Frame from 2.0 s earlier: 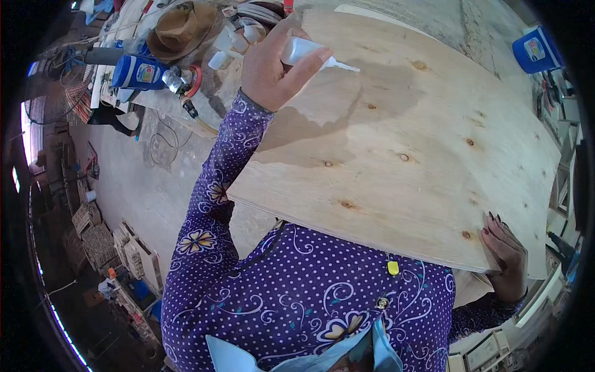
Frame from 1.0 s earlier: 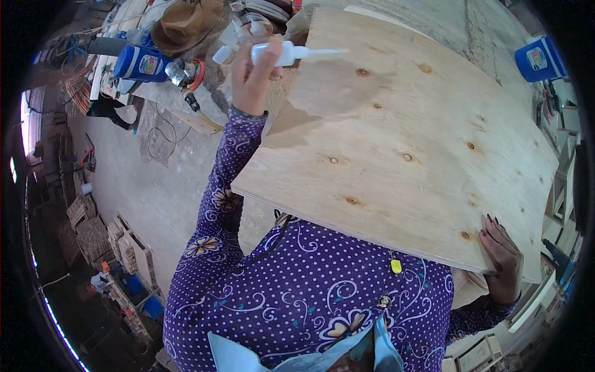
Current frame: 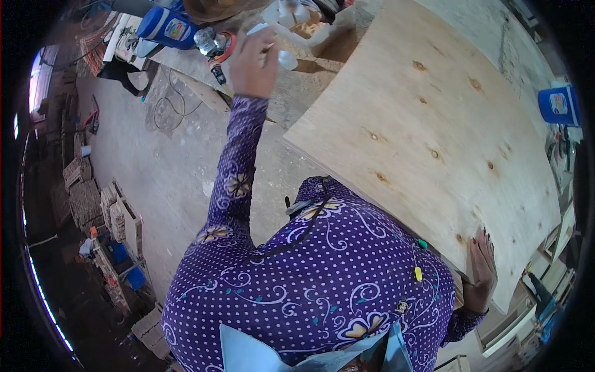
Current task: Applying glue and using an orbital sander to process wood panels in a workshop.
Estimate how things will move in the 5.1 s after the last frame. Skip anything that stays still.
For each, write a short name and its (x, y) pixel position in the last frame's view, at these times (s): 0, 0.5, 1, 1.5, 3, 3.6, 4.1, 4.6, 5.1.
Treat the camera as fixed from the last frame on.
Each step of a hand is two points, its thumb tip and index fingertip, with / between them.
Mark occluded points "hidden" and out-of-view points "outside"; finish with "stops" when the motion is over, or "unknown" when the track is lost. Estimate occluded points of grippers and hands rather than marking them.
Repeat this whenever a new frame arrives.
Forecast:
left hand: (282, 47)/(275, 34) (305, 24)/(305, 20) (349, 77)/(344, 71) (367, 134)/(364, 128) (353, 165)/(375, 137) (361, 183)/(371, 138) (363, 169)/(361, 122) (363, 169)/(370, 124) (361, 175)/(371, 135)
right hand: (460, 268)/(474, 241) (464, 268)/(473, 242) (458, 270)/(474, 242) (462, 267)/(472, 238) (458, 251)/(460, 232) stops

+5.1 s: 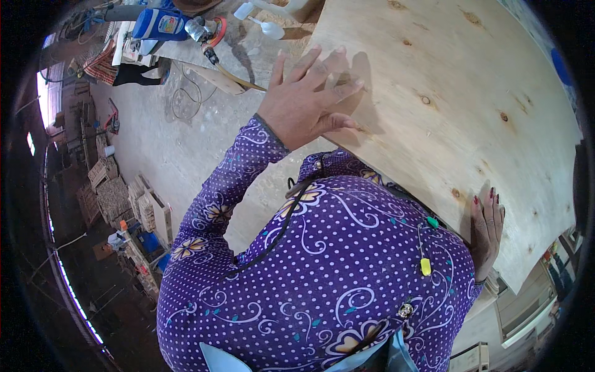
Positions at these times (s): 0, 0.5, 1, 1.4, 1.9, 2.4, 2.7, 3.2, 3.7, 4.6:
small white glue bottle with long nozzle: (271, 31) (271, 31) (271, 31) (270, 32) (288, 56) (301, 65) (302, 66) (301, 65) (265, 48) (259, 34)
left hand: (350, 127)/(357, 84) (347, 129)/(354, 85) (271, 46)/(248, 27) (280, 39)/(278, 29) (292, 49)/(288, 44) (314, 59)/(301, 52) (317, 62)/(301, 54) (315, 62)/(301, 55) (250, 44)/(261, 43) (239, 31)/(235, 21)

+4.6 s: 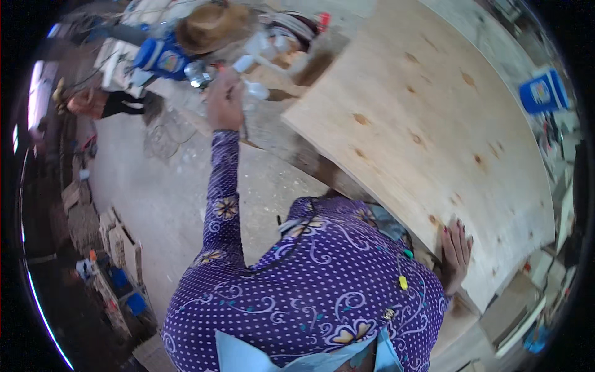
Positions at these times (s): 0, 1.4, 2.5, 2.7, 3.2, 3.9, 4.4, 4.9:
left hand: (240, 86)/(238, 75) (338, 116)/(333, 115) (381, 151)/(404, 142) (379, 149)/(404, 142) (382, 152)/(406, 145) (377, 151)/(404, 143) (377, 146)/(405, 140) (372, 148)/(396, 138)

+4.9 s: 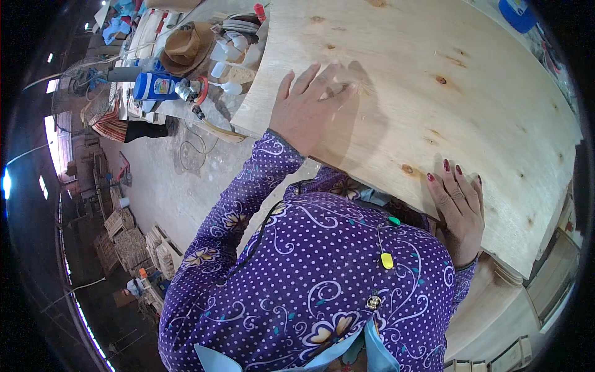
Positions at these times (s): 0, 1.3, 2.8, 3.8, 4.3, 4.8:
small white glue bottle with long nozzle: (232, 88) (232, 88) (230, 95) (251, 57) (249, 84) (263, 88)
left hand: (328, 105)/(351, 88) (358, 129)/(345, 80) (245, 100)/(225, 90) (252, 71)/(238, 53) (246, 79)/(248, 77) (269, 79)/(257, 80)
right hand: (444, 202)/(434, 178) (445, 201)/(432, 177) (485, 220)/(482, 193) (485, 244)/(502, 212) (484, 238)/(507, 213) unknown

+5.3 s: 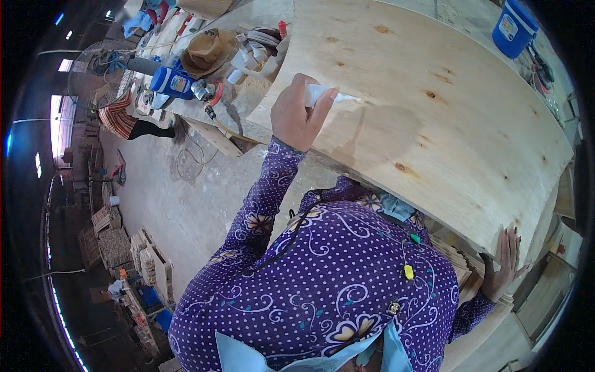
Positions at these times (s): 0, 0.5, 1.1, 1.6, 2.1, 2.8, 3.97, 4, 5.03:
small white glue bottle with long nozzle: (322, 96) (323, 95) (317, 91) (256, 75) (248, 92) (280, 100) stops
left hand: (332, 92)/(316, 88) (335, 92)/(316, 89) (332, 89)/(312, 87) (255, 75)/(256, 73) (256, 95)/(246, 86) (254, 78)/(254, 68) (326, 29)/(324, 28) (351, 35)/(348, 33) (449, 116)/(447, 110)

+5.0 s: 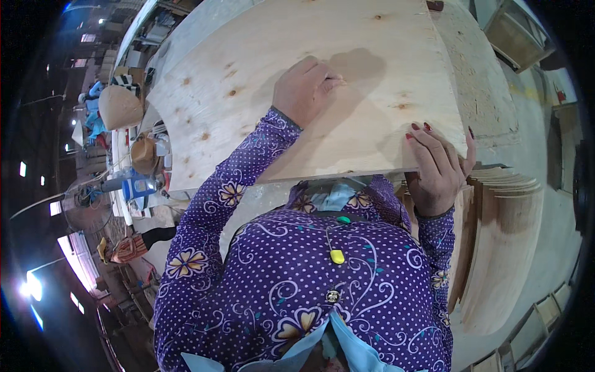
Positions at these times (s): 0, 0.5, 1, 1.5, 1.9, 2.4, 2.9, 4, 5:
small white glue bottle with long nozzle: (219, 161) (219, 161) (219, 161) (219, 161) (219, 161) (219, 161) (230, 156) (271, 35) (282, 45)
left hand: (336, 81)/(332, 77) (327, 88)/(328, 80) (324, 102)/(332, 93) (304, 90)/(306, 87) (171, 130)/(169, 128) (189, 126)/(185, 122) (241, 159)/(229, 143) (274, 56)/(267, 44) (308, 49)/(284, 56)
right hand: (419, 147)/(413, 141) (414, 146)/(409, 142) (417, 149)/(412, 142) (431, 153)/(431, 135) (457, 158)/(468, 130) (494, 152)/(493, 117) (502, 154)/(505, 128) (455, 150)/(451, 113) (412, 154)/(398, 120)

